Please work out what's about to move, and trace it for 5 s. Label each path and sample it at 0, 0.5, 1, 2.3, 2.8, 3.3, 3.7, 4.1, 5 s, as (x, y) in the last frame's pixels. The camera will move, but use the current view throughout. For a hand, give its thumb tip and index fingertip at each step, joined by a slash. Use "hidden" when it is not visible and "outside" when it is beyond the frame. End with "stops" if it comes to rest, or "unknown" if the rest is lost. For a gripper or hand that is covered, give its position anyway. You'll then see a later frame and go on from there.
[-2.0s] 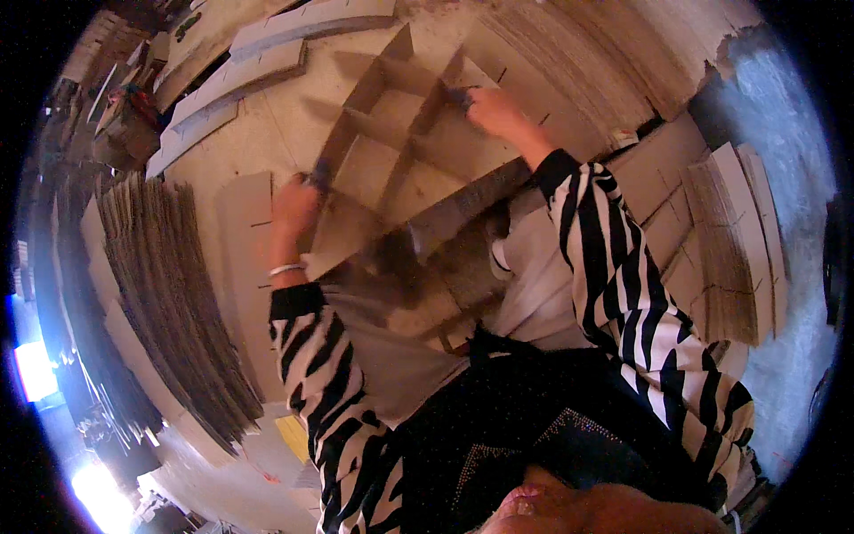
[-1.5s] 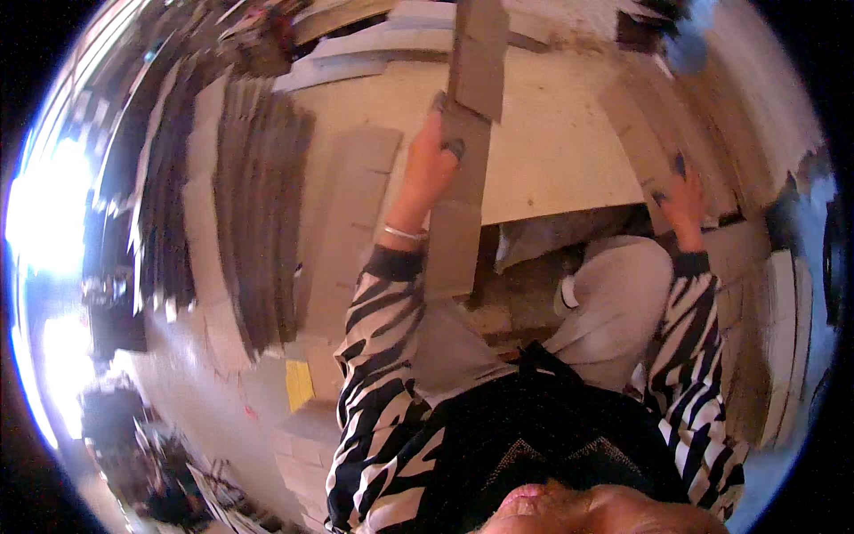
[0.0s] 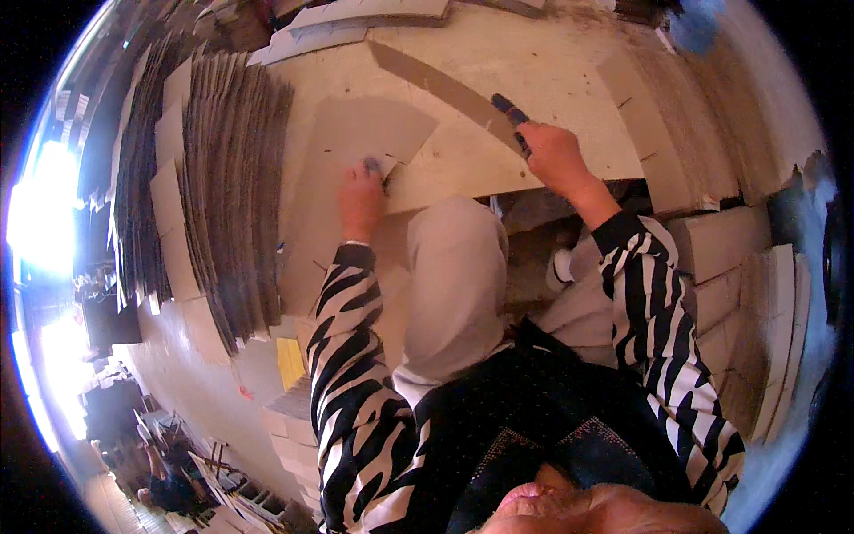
short slotted cardboard strip: (447, 91) (427, 101) (446, 112) (426, 89) (408, 118) (414, 114) (430, 115) (475, 104) (470, 105)
long slotted cardboard strip: (350, 180) (436, 175) (437, 187) (455, 183) (442, 192) (450, 190) (438, 191) (458, 185) (458, 189)
long slotted cardboard strip: hidden (341, 192) (341, 192) (345, 180) (348, 187) (382, 184) (383, 180) (414, 176) (412, 178)
left hand: (370, 186)/(368, 178) (436, 155)/(444, 157) (378, 186)/(368, 171) (323, 149)/(317, 147) (340, 164)/(337, 157) (340, 161)/(348, 154) (351, 154)/(335, 141) (361, 207)/(331, 188) (311, 208)/(289, 196)
right hand: (529, 145)/(520, 134) (503, 155)/(488, 142) (510, 149)/(501, 136) (506, 149)/(495, 135) (487, 165)/(470, 151) (476, 160)/(459, 150) (519, 144)/(502, 127) (544, 144)/(529, 127) (539, 144)/(524, 125)

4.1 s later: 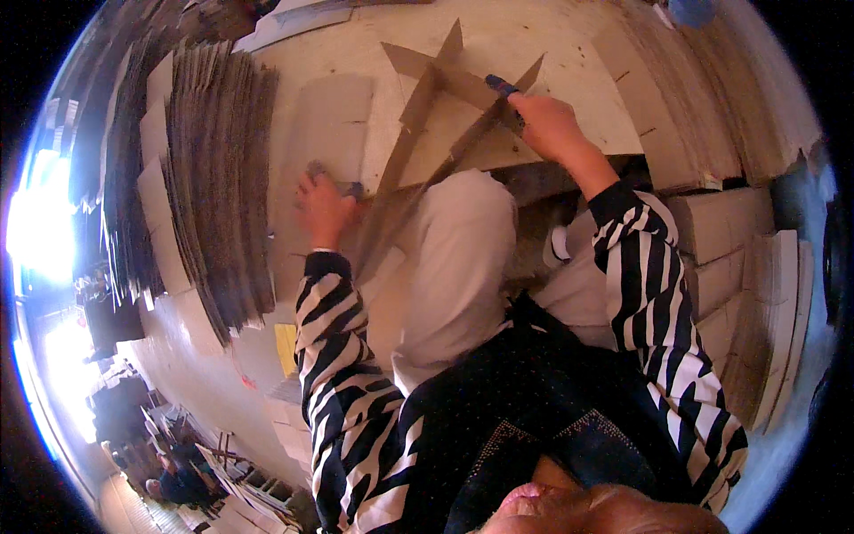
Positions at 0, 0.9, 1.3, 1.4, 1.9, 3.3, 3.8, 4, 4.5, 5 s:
short slotted cardboard strip: (456, 80) (453, 82) (467, 65) (437, 69) (523, 39) stops
long slotted cardboard strip: (444, 166) (445, 170) (458, 149) (433, 153) (484, 100) (484, 100) (433, 119) (433, 123) (483, 119) (483, 119)
long slotted cardboard strip: (398, 158) (397, 160) (414, 133) (388, 138) (444, 76) (397, 102) (388, 105) (388, 105) (404, 97) (404, 100)
short slotted cardboard strip: hidden hidden hidden (606, 91) (629, 101) (430, 77) (421, 73) (420, 84) (431, 92) (436, 107)
small bunch of long slotted cardboard strips: (318, 154) (302, 161) (301, 156) (302, 166) stops
left hand: (348, 192)/(316, 175) (297, 196)/(275, 186) (316, 190)/(306, 174) (320, 192)/(309, 174) (364, 154)/(366, 141) (376, 121)/(372, 115) (413, 132)/(414, 116) (414, 139)/(417, 130) (395, 118)/(390, 108) (388, 122)/(386, 118)
right hand: (533, 121)/(517, 104) (527, 121)/(512, 102) (540, 109)/(529, 92) (543, 113)/(534, 94) (661, 151)/(669, 139) (497, 115)/(485, 92) (484, 90)/(466, 68) (484, 106)/(463, 84) (500, 148)/(494, 133) (498, 155)/(487, 141)

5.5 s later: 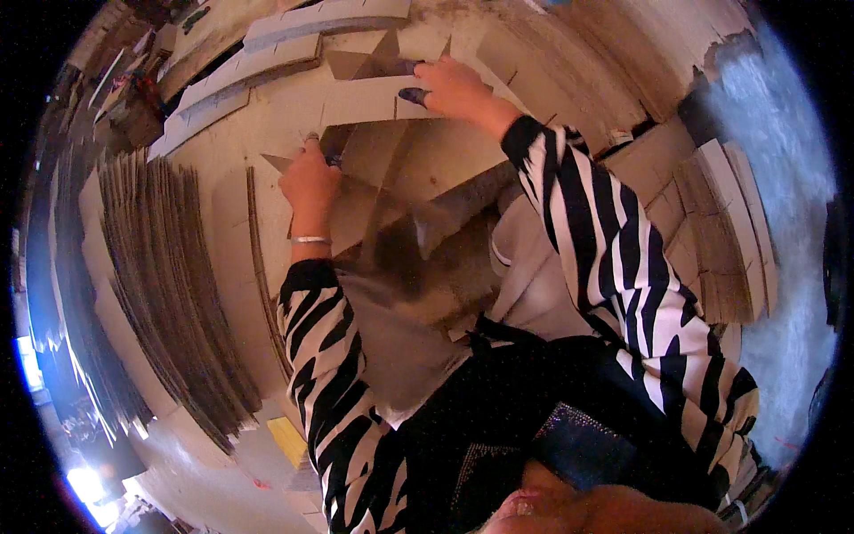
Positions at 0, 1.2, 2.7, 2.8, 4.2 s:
short slotted cardboard strip: (360, 187) (363, 205) (348, 199) (349, 198) hidden
short slotted cardboard strip: (394, 99) (366, 110) (373, 128) (372, 127) hidden
short slotted cardboard strip: hidden hidden (545, 103) (545, 103) (526, 41)
left hand: (324, 169)/(311, 152) (322, 175)/(314, 170) (287, 183)/(272, 160) (292, 183)/(278, 160) (105, 339)/(86, 312)
right hand: (422, 96)/(416, 84) (425, 118)/(410, 110) (439, 152)/(427, 144) (439, 152)/(427, 143) (574, 97)/(575, 81)

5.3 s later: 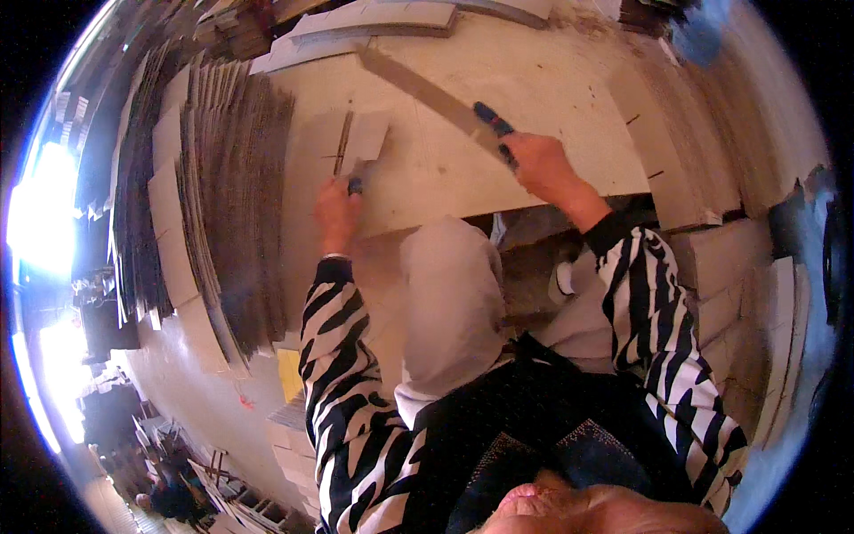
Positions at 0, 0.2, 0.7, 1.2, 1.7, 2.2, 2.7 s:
short slotted cardboard strip: (434, 96) (404, 109) (429, 125) (409, 131) (430, 122) (499, 92) (527, 96)
long slotted cardboard strip: (360, 167) (432, 179) (436, 191) (442, 191) (453, 188) (483, 162) (497, 153)
long slotted cardboard strip: hidden hidden hidden (339, 177) (382, 190) (429, 146) (442, 136)
left hand: (347, 197)/(344, 187) (418, 175)/(423, 173) (390, 167)/(376, 157) (341, 190)/(340, 177) (377, 160)/(388, 156) (390, 162)/(384, 139) (383, 213)/(379, 195)
right hand: (507, 158)/(498, 145) (495, 168)/(479, 155) (516, 153)/(509, 142) (498, 162)/(484, 153) (513, 165)/(491, 149) (547, 133)/(534, 116) (680, 193)/(689, 172)

